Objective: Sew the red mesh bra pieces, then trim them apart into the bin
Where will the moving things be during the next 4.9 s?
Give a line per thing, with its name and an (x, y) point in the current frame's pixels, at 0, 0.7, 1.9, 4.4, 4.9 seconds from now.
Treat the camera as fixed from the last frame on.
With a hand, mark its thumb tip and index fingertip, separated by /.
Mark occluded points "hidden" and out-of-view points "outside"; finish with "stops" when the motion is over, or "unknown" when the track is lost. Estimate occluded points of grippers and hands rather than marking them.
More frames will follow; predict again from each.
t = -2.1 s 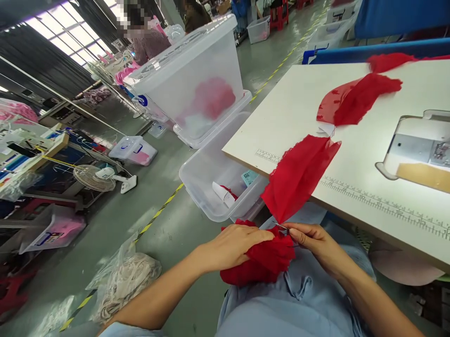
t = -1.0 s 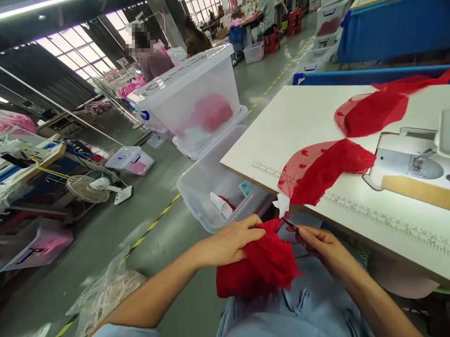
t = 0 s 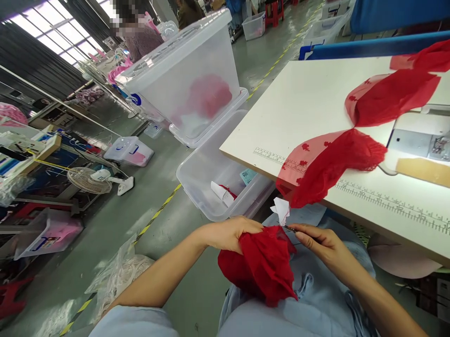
metal thread snips: (289, 231) hidden (313, 244) outside outside
bundle of red mesh bra pieces: (260, 262) (294, 229) (326, 173) hidden hidden
left hand: (263, 260)/(256, 255) (302, 207)/(313, 195) (362, 142)/(361, 133) unknown

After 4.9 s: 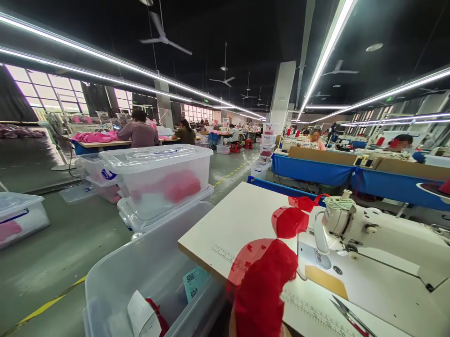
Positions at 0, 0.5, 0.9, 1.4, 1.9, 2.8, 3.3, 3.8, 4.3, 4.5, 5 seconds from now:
metal thread snips: (353, 317) (353, 317) (363, 330) outside outside outside outside outside outside outside outside
bundle of red mesh bra pieces: hidden (159, 267) (190, 284) stops
bundle of red mesh bra pieces: hidden hidden (271, 280) outside outside (268, 307) outside outside (272, 312) outside outside
chain of sewn red mesh pieces: (280, 238) (280, 238) (292, 223) (285, 247) (277, 243) (277, 243) (277, 243) (277, 243) (284, 234) (276, 237) (267, 242)

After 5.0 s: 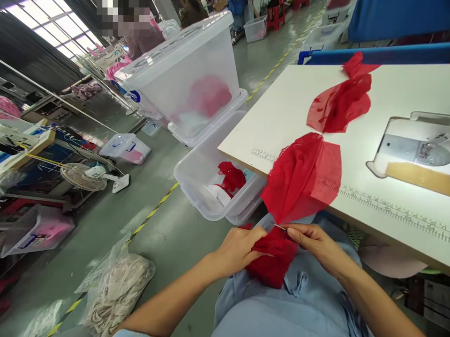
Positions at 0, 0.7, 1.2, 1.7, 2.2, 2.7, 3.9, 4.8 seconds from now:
metal thread snips: (283, 228) (328, 273) (284, 228) (314, 239) (360, 257) (279, 234) (324, 272) (276, 228)
bundle of red mesh bra pieces: (271, 256) (305, 183) (265, 248) (311, 208) (285, 225) (261, 250) (310, 194) (266, 250)
chain of sewn red mesh pieces: (323, 134) (338, 99) (331, 137) (331, 137) (353, 122) (331, 147) stops
left hand: (266, 248)/(262, 247) (305, 154)/(298, 146) (249, 244)/(257, 237) (341, 155)/(326, 145) (273, 209)/(283, 201) (243, 251)/(259, 242) (324, 169)/(309, 155) (249, 244)/(256, 248)
right hand: (286, 229)/(274, 232) (340, 270)/(311, 274) (286, 229)/(274, 232) unknown

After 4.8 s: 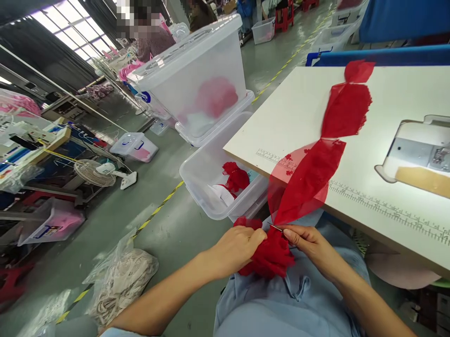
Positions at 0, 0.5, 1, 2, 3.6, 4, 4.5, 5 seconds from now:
metal thread snips: (279, 229) (305, 241) (343, 259) (292, 236) hidden (340, 235) (282, 225) (295, 232)
bundle of red mesh bra pieces: (268, 251) (309, 188) (289, 237) (310, 189) (306, 191) (286, 222) (263, 252) (329, 185)
chain of sewn red mesh pieces: (332, 139) (332, 139) (333, 134) (365, 87) (365, 87) (355, 109) (343, 138) (343, 138)
left hand: (252, 245)/(258, 249) (338, 152)/(320, 140) (273, 232)/(279, 225) (322, 153)/(329, 146) (314, 159)/(324, 147) (263, 216)/(279, 208) (239, 252)/(258, 245) (331, 148)/(338, 148)

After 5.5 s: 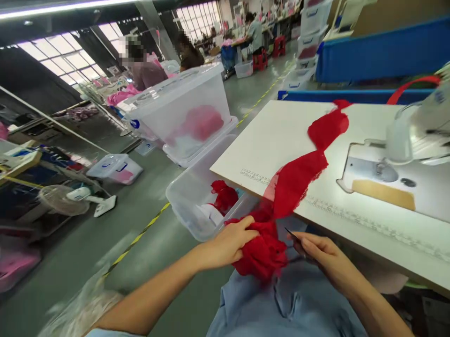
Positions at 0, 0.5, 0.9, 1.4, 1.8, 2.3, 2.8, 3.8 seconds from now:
metal thread snips: (295, 239) (261, 240) (287, 248) (333, 264) (266, 251) (262, 256) (266, 250) (274, 240)
bundle of red mesh bra pieces: (261, 250) (250, 276) (288, 210) (277, 234) (251, 279) (249, 282) (268, 245) (250, 279)
chain of sewn red mesh pieces: (318, 152) (298, 160) (298, 160) (302, 144) (286, 164) (287, 167) (287, 167) (306, 159)
left hand: (235, 249)/(248, 249) (229, 278)/(241, 277) (296, 180)/(302, 177) (264, 221)/(267, 216) (228, 279)/(240, 276) (241, 273)/(243, 278) (268, 217)/(277, 208) (237, 273)/(245, 274)
right hand: (303, 242)/(287, 242) (263, 242)/(256, 248) unknown

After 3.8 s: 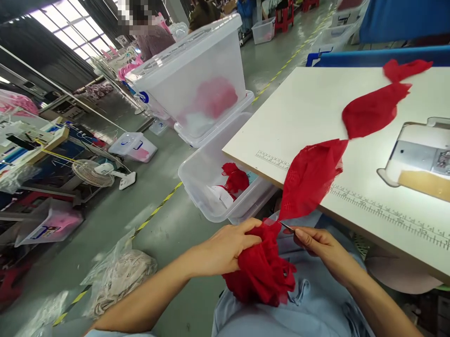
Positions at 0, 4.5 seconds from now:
metal thread snips: (290, 230) (447, 229)
bundle of red mesh bra pieces: (262, 266) (228, 176)
right hand: (293, 230)/(281, 239) (449, 231)/outside

